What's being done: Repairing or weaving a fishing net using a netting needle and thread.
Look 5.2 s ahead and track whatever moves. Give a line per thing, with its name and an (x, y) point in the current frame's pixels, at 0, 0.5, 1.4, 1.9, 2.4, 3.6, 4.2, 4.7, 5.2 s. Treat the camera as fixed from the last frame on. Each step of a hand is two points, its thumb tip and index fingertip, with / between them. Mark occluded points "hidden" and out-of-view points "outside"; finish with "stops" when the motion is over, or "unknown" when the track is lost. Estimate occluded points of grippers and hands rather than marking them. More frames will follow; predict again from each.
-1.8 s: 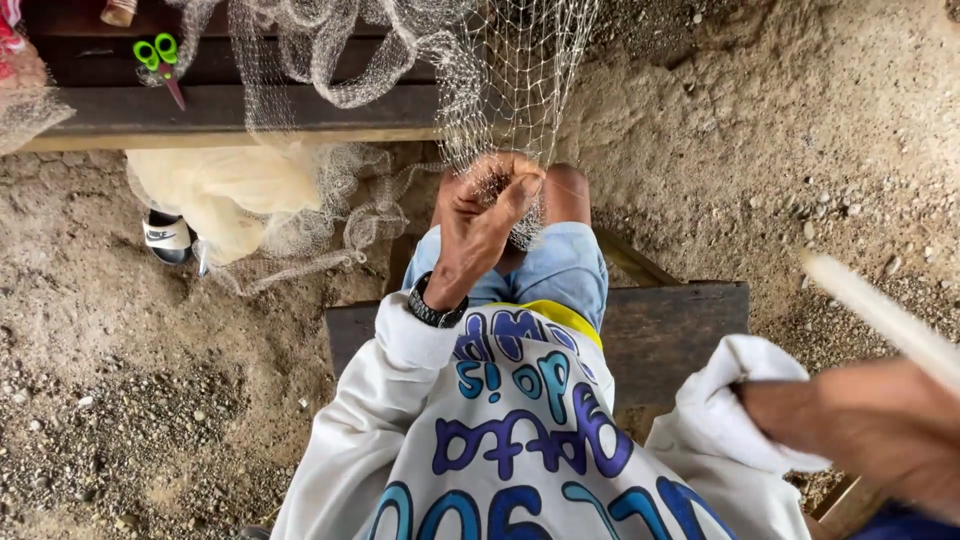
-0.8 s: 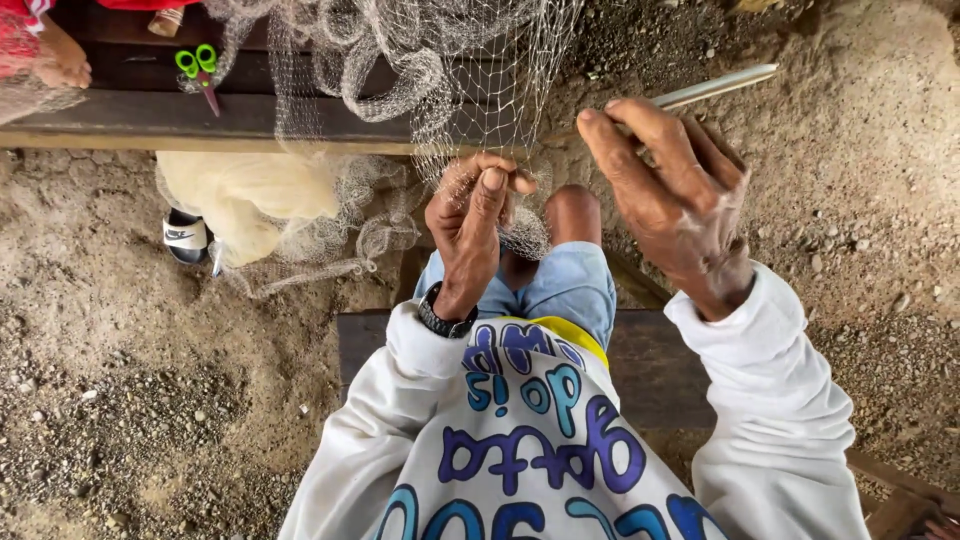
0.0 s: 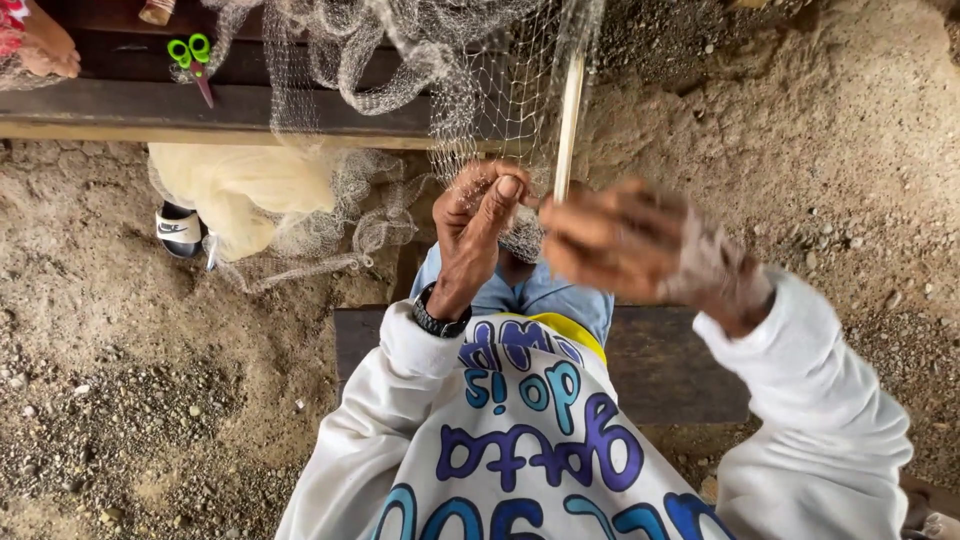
wooden netting needle: (566, 150) (869, 275) (698, 350) (500, 462) (418, 436) (569, 251) (583, 373) (617, 363) (570, 327)
white mesh fishing net: (487, 98) (534, 111) (521, 126) (512, 118) (501, 114) (531, 108) (521, 118) (527, 124) (542, 134)
left hand: (508, 188)/(523, 181) (538, 190)/(556, 190) (541, 202)/(552, 196) (495, 212)/(554, 217) (469, 212)/(514, 207) (554, 214)/(540, 191) (482, 184)/(505, 174) (556, 207)/(556, 194) (570, 220)/(575, 212)
right hand: (555, 231)/(553, 255) outside (747, 339)/(724, 342) (536, 466)/(508, 448) (454, 397)/(439, 374) (567, 301)/(572, 296) (573, 337)/(557, 331) (621, 318)/(608, 313) (569, 320)/(563, 315)

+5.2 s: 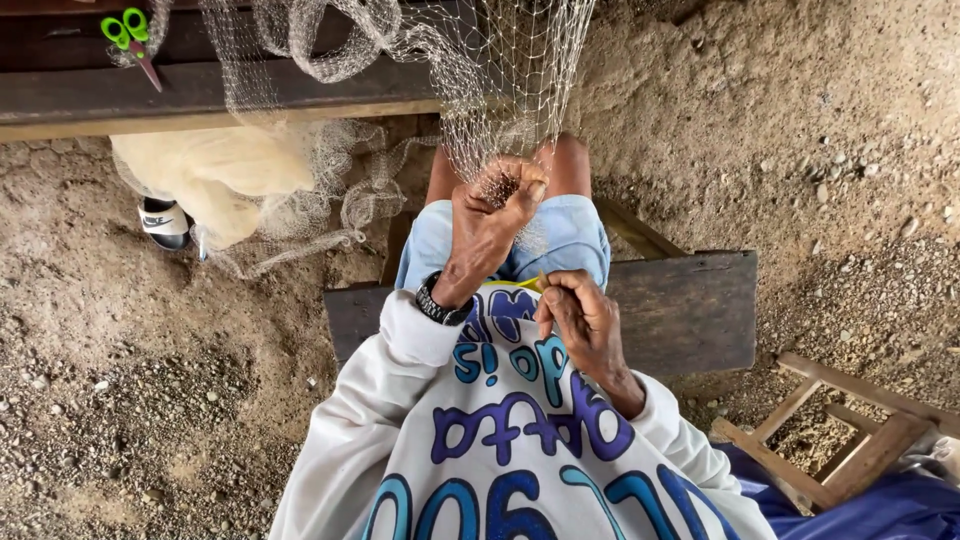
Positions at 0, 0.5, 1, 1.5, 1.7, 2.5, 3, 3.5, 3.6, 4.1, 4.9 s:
wooden netting needle: (552, 300) (583, 305) (633, 293) (606, 301) (574, 301) (612, 308) (607, 241) (601, 152) (596, 150) (579, 142) (599, 293)
white mesh fishing net: (502, 90) (508, 91) (512, 88) (512, 91) (512, 94) (486, 88) (478, 84) (486, 78) (489, 78) (484, 77) (491, 84)
left hand: (543, 185)/(548, 177) (547, 187)/(553, 170) (550, 189)/(551, 175) (551, 190)/(548, 166) (544, 201)/(546, 174) (458, 187)/(507, 152) (499, 196)/(468, 152) (551, 184)/(537, 178) (546, 182)/(536, 173) stops
right hand: (550, 293)/(544, 288) (586, 291)/(576, 286) (637, 286)/(631, 272) (600, 304)/(596, 274) (568, 306)/(559, 279) (611, 325)/(600, 292) (516, 309)/(480, 268) (586, 160)/(578, 154) (575, 159)/(569, 153) (566, 162)/(560, 150) (700, 277)/(655, 247)

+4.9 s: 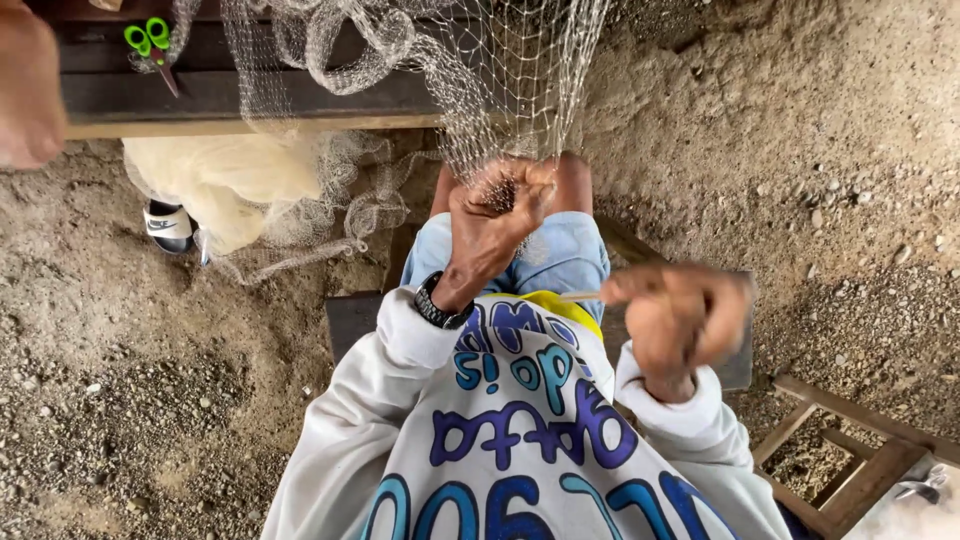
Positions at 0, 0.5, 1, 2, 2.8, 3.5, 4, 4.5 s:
wooden netting needle: (603, 294) (583, 233) (602, 158) (635, 159) (626, 152) (609, 154) (596, 157) (544, 80)
white mesh fishing net: (502, 93) (511, 87) (502, 84) (506, 71) (495, 54) (481, 50) (454, 60) (437, 54)
left hand: (550, 185)/(543, 172) (553, 183)/(551, 180) (544, 190)/(546, 188) (510, 143)/(528, 132) (483, 145)/(499, 130) (451, 144)/(471, 160) (459, 148)/(478, 164) (457, 153)/(475, 172)
right hand: (701, 280)/(658, 250) (590, 218)/(574, 207) (602, 130)/(559, 125) (584, 141)/(579, 143) (569, 137)/(562, 132) (562, 140)/(551, 121) (563, 144)/(539, 135) (535, 33)/(480, 44)

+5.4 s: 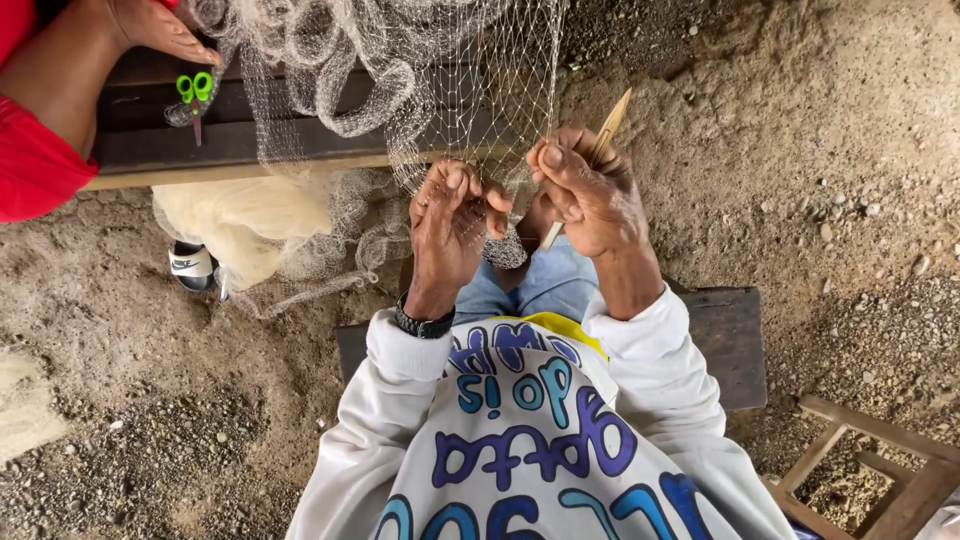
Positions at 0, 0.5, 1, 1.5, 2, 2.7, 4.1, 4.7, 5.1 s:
wooden netting needle: (588, 165) (593, 169) (588, 171) (577, 180) (586, 169) (577, 148) (592, 175) (602, 175) (603, 173)
white mesh fishing net: (465, 102) (468, 100) (469, 100) (471, 98) (464, 100) (460, 103) (481, 108) (479, 109) (487, 111)
left hand: (454, 178)/(469, 188) (453, 171)/(474, 188) (442, 167)/(460, 175) (501, 163)/(506, 145) (500, 168)/(503, 163) (494, 171)/(497, 176) (516, 174)/(519, 171) (513, 172)/(519, 164) (518, 182)/(524, 176)
right hand: (548, 150)/(541, 158) (539, 155)/(539, 154) (535, 154)/(534, 149) (513, 166)/(513, 162) (543, 155)/(533, 157) (532, 139)/(527, 143) (543, 167)/(546, 170) (557, 165)/(557, 168) (558, 164)/(561, 168)

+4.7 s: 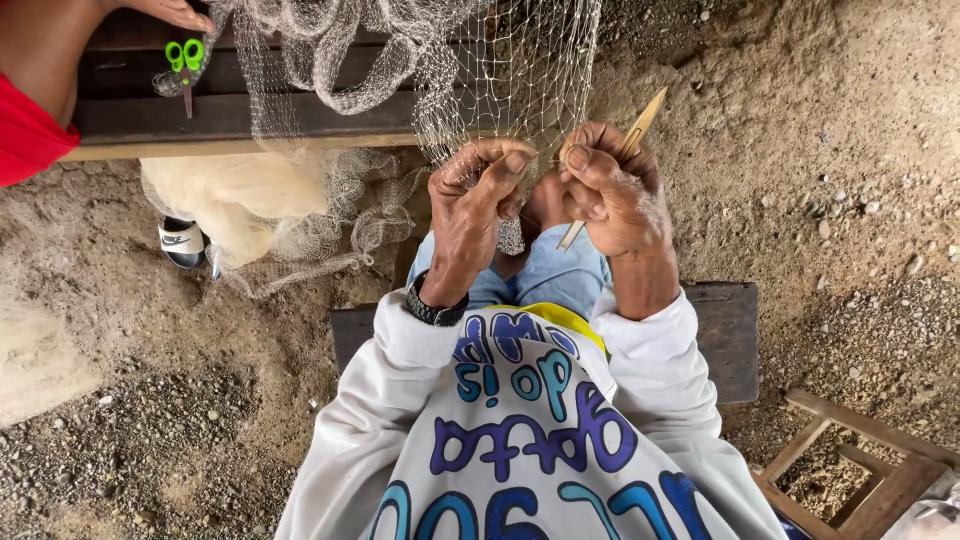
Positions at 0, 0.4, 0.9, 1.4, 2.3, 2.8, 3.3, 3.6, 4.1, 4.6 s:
wooden netting needle: (617, 165) (617, 163) (630, 165) (650, 156) (775, 211) (733, 216) (814, 179) (771, 201) (658, 230) (645, 235)
white mesh fishing net: (492, 90) (500, 93) (501, 95) (465, 97) (464, 95) (488, 110) (478, 99) (452, 104) (448, 115) (401, 99)
left hand: (526, 159)/(532, 151) (531, 170)/(536, 164) (513, 153)/(535, 141) (500, 167)/(516, 146) (492, 169)/(514, 161) (510, 183)/(520, 194) (495, 194)/(505, 196) (474, 181)/(486, 184) (472, 176)/(488, 175) (404, 145)/(420, 137)
right hand: (571, 153)/(570, 156) (571, 152)/(574, 156) (585, 151)/(584, 157) (629, 131)/(611, 138) (889, 224)/(840, 183) (844, 208)/(744, 200) (894, 183)/(867, 150) (769, 178)/(739, 196) (670, 217)/(670, 204) (652, 252)/(643, 237)

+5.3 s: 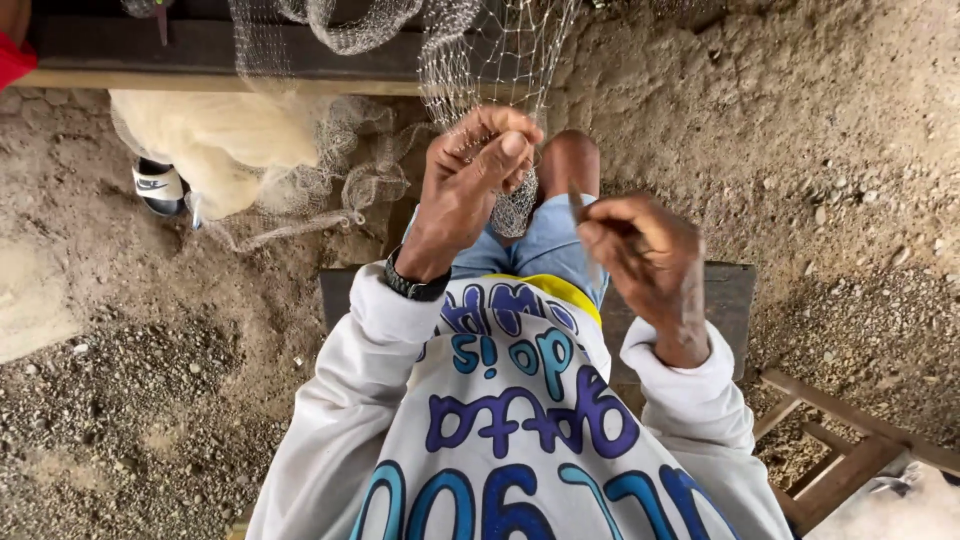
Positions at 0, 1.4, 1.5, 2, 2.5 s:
wooden netting needle: (585, 233) (818, 289) (845, 295) (598, 175) (618, 164)
white mesh fishing net: (487, 63) (524, 70) (518, 69) (504, 70) (531, 69)
left hand: (514, 138)/(526, 131) (554, 168)/(556, 157) (550, 171)/(554, 154) (528, 158)/(553, 149) (560, 155)/(574, 146)

